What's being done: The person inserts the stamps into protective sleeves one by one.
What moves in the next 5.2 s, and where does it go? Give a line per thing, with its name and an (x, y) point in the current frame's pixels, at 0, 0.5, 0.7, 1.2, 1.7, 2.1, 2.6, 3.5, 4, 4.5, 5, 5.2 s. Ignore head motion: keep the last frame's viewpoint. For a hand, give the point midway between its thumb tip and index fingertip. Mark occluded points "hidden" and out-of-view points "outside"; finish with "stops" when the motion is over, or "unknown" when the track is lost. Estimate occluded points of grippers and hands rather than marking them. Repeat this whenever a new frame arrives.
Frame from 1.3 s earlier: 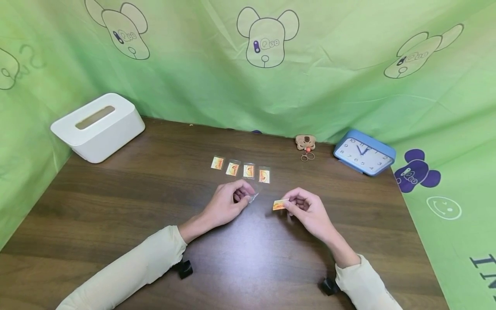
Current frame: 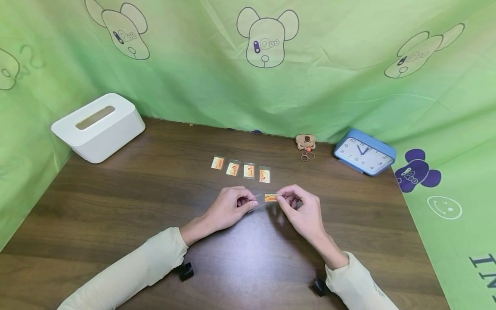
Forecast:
right hand: (281, 198) (282, 196) (282, 196) (280, 198) (277, 202) (274, 204) (273, 206) (269, 210) (267, 203) (272, 196) stops

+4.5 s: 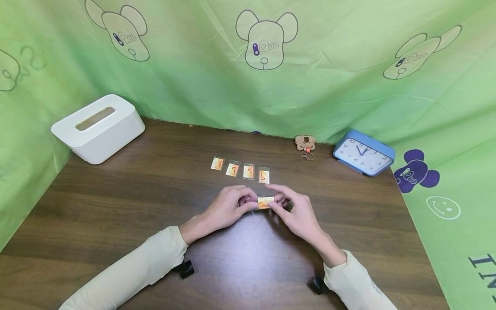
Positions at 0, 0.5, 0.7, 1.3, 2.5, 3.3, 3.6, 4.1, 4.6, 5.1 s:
orange and white stamp: (266, 202) (267, 200) (266, 200) (262, 193) (259, 193) (256, 194) (256, 194) (261, 199) (267, 199) (278, 192)
clear plastic sleeve: (256, 202) (255, 199) (255, 199) (253, 194) (254, 194) (257, 194) (257, 194) (262, 198) (268, 198) (278, 191)
left hand: (261, 206) (261, 201) (261, 201) (259, 196) (261, 196) (262, 197) (263, 197) (266, 203) (263, 201) (252, 203)
right hand: (272, 197) (274, 195) (273, 195) (281, 196) (275, 198) (271, 200) (271, 198) (273, 200) (277, 194) (285, 184)

